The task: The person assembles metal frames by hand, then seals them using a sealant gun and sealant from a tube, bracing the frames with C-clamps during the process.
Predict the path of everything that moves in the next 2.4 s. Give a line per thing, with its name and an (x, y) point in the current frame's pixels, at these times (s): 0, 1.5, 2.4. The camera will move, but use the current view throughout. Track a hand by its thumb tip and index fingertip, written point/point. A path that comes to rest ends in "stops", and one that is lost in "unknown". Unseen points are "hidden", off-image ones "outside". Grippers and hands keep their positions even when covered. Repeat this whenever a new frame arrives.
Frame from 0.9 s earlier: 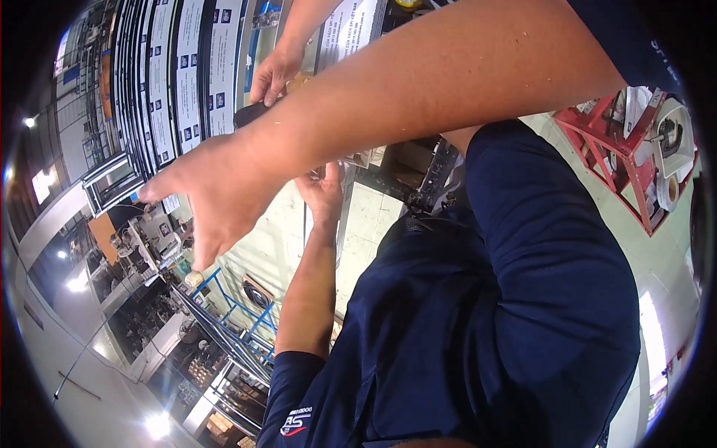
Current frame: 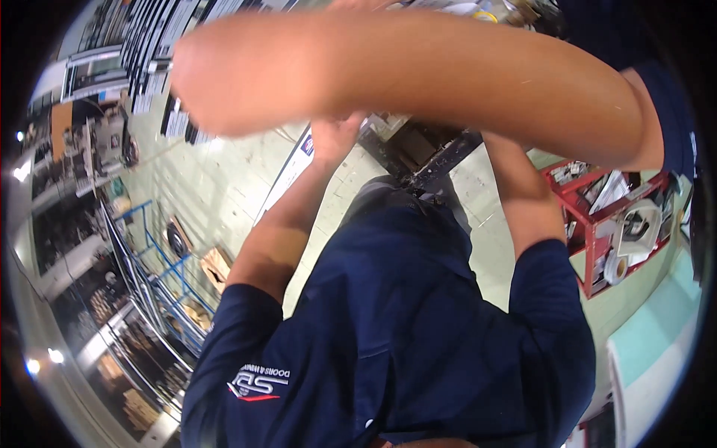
long metal frame profile with white printed film: (305, 151) (371, 119) (376, 120)
left hand: (371, 114)/(354, 92) (365, 80)/(363, 65) (370, 77)/(367, 63)
right hand: (436, 64)/(445, 42) (406, 111)/(428, 83) (408, 110)/(434, 87)

